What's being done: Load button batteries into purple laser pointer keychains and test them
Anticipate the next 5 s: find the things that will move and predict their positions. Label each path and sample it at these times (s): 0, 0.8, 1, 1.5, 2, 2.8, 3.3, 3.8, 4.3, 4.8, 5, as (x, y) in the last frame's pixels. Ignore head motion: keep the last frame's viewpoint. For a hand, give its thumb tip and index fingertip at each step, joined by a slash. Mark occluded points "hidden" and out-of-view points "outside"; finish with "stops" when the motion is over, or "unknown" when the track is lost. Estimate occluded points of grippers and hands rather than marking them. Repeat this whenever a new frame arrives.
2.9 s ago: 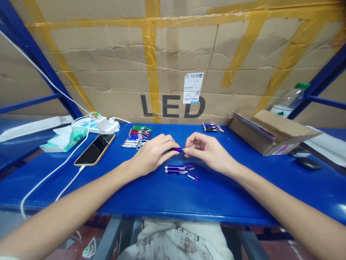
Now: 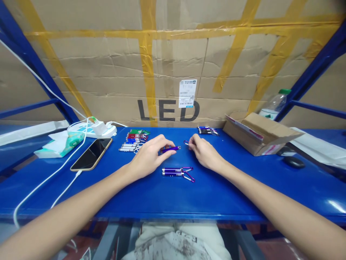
purple carabiner clip: (187, 142) (178, 144) (179, 143) (180, 146) (181, 145) (180, 147) (180, 148) (179, 149) (180, 143) (185, 146) (184, 148)
left hand: (174, 151)/(175, 148) (173, 151)/(172, 147) (173, 150)/(174, 144) (173, 149)/(174, 147) (173, 151)/(174, 148) (174, 153)/(174, 150) (173, 153)/(175, 151) (174, 151)/(174, 149) (172, 148)/(174, 146) (172, 148)/(173, 148) (173, 152)/(171, 155)
right hand: (190, 144)/(189, 146) (179, 145)/(178, 147) (179, 146)/(176, 148) (177, 148)/(179, 157) (179, 147)/(179, 157) (176, 149)/(179, 159) (178, 151)/(179, 161) (178, 152)/(180, 161) (184, 142)/(182, 151) (184, 140)/(184, 144) (184, 142)/(187, 149)

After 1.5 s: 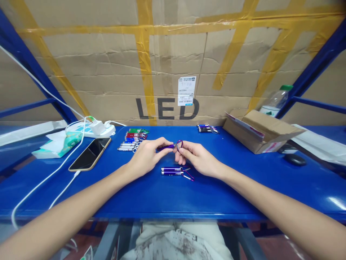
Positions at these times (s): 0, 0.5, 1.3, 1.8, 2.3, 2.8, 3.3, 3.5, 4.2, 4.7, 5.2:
purple laser pointer keychain: (167, 147) (167, 148) (167, 150) (167, 150) (167, 148) (166, 146) (172, 147) (174, 151) (174, 161) (174, 164) (171, 164)
purple carabiner clip: (180, 144) (180, 144) (179, 146) (179, 146) (178, 147) (179, 142) (184, 145) (183, 146) (184, 159) (186, 165) (186, 165)
left hand: (172, 148)/(173, 146) (172, 150)/(173, 147) (173, 152)/(174, 149) (172, 152)/(174, 150) (173, 150)/(174, 148) (171, 147)/(173, 144) (171, 147)/(172, 146) (172, 151)/(171, 153) (174, 159)/(173, 161) (175, 163)/(174, 164) (175, 177)/(178, 164)
right hand: (176, 147)/(178, 156) (178, 146)/(179, 156) (175, 147)/(178, 158) (178, 149)/(178, 159) (177, 150)/(179, 160) (183, 140)/(181, 150) (183, 139)/(183, 143) (183, 141)/(186, 148) (186, 152)/(190, 158) (183, 157)/(185, 161) (181, 153)/(185, 159)

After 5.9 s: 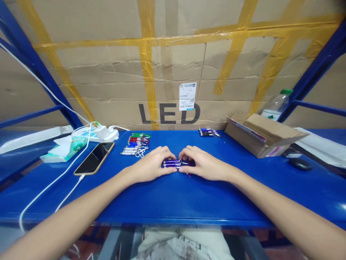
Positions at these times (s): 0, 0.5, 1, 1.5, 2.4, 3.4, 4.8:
purple laser pointer keychain: (172, 161) (174, 160) (175, 161) (177, 159) (181, 158) (183, 156) (184, 155)
left hand: (177, 169)/(177, 162) (175, 168)/(175, 161) (177, 170)/(178, 160) (169, 140)/(171, 143) (143, 122)/(164, 129) (148, 123)/(168, 131) (150, 125)/(171, 136)
right hand: (178, 170)/(181, 163) (183, 167)/(184, 162) (181, 170)/(182, 166) (179, 161)/(179, 161) (180, 161)/(174, 162) (181, 159)/(179, 161) (181, 157)/(179, 159)

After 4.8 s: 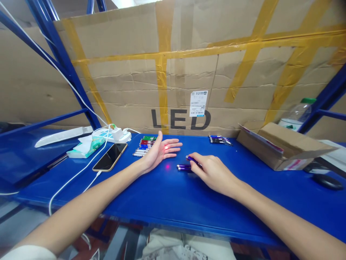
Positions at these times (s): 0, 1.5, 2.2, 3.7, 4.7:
purple laser pointer keychain: (193, 160) (188, 166) (188, 165) (190, 159) (190, 160)
left hand: (162, 129)/(181, 141) (164, 130)/(181, 141) (163, 129)/(181, 139) (154, 126)/(176, 133) (156, 126)/(178, 134)
right hand: (190, 162)/(188, 164) (188, 167)/(180, 167) (188, 170)/(180, 168) (190, 164)/(183, 159) (191, 164)/(183, 159)

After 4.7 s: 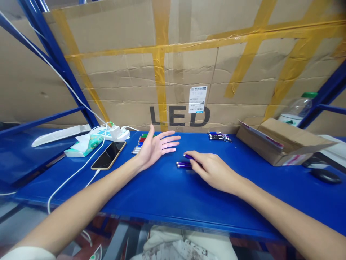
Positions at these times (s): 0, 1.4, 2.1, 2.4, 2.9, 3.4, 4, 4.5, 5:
purple laser pointer keychain: (190, 157) (185, 182) stops
purple laser pointer keychain: (184, 164) (184, 164) (184, 162) (189, 153) (193, 158) (194, 161) (194, 160) stops
right hand: (190, 161)/(183, 156) (185, 186)/(188, 185) (188, 164)/(188, 166) (193, 153)/(186, 153) (188, 159)/(186, 159) (190, 163)/(188, 163) (190, 161)/(190, 162) (191, 159)/(191, 159) (191, 159)/(191, 159)

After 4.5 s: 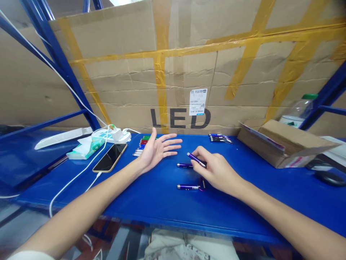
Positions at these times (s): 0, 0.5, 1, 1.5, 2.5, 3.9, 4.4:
purple laser pointer keychain: (197, 160) (196, 160) (197, 160) (193, 167) (192, 159) (194, 160) (196, 159)
right hand: (192, 161)/(192, 161) (192, 161)/(192, 162) (192, 162)/(193, 163) (189, 167)/(191, 170) (191, 160)/(185, 159) (193, 162)/(186, 159) (195, 161)/(188, 158)

